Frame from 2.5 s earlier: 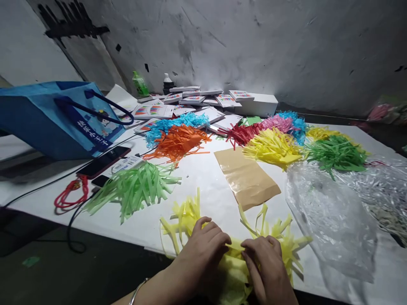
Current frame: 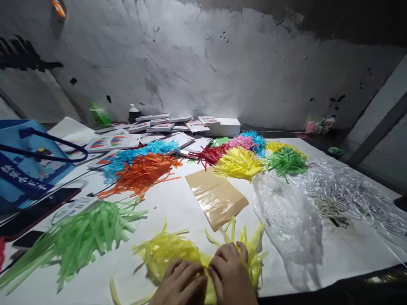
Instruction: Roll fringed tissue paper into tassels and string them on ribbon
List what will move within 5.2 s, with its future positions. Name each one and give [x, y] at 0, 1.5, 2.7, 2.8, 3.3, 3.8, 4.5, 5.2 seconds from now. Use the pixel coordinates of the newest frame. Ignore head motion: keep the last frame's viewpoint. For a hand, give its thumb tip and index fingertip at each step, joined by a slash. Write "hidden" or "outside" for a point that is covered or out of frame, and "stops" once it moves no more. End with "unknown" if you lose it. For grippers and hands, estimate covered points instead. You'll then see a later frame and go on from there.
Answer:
yellow fringed tissue paper: [207, 269] outside outside outside outside outside outside outside
right hand: [213, 262]/[210, 271] outside outside outside outside unknown

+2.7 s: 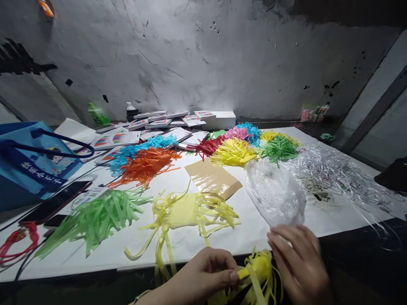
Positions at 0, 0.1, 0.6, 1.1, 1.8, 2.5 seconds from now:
yellow fringed tissue paper: [244, 273] [244, 270] [244, 274] [228, 266] outside [231, 299]
left hand: [244, 279]/[239, 289] [242, 276]/[236, 287] [240, 282]/[233, 296] [222, 267]/[218, 284] outside [239, 291]/[241, 294]
right hand: [269, 255]/[261, 249] [262, 274]/[252, 266] [274, 277]/[265, 264] unknown

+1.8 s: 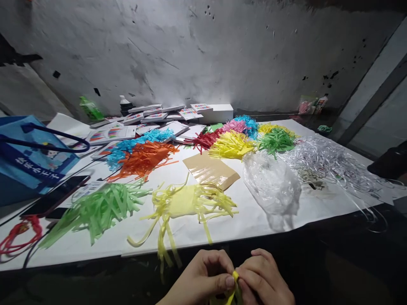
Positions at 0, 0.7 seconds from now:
yellow fringed tissue paper: [235, 281] [228, 276]
left hand: [237, 284]/[234, 282] [235, 268]/[237, 271]
right hand: [244, 274]/[238, 280] [242, 266]/[240, 250]

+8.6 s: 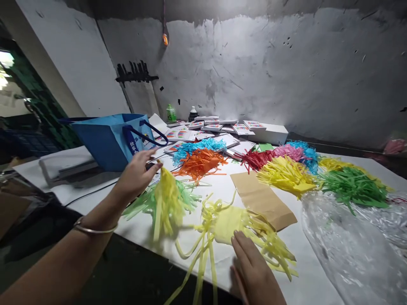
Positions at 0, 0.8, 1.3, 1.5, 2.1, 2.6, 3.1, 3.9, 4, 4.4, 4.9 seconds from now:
yellow fringed tissue paper: [167, 197] [164, 185] stops
yellow fringed tissue paper: [229, 225] [250, 259] [249, 256] [247, 253] [253, 251] [252, 253] [236, 250] [250, 263] [249, 265] [252, 261] [245, 258]
left hand: [166, 166]/[167, 159] [207, 253]/[223, 229] [231, 266]/[236, 274] [233, 248]/[233, 259] [235, 246]/[232, 254] [235, 245]/[231, 254] [217, 233]/[216, 236] [234, 282]/[240, 289] [234, 276]/[237, 285] [235, 258]/[235, 268] [202, 238]/[206, 228]
right hand: [240, 262]/[231, 240] [261, 299]/[252, 289] [265, 285]/[256, 281] [262, 262]/[258, 258] [312, 276]/[310, 259] [336, 297]/[335, 283] [241, 289]/[239, 259] unknown

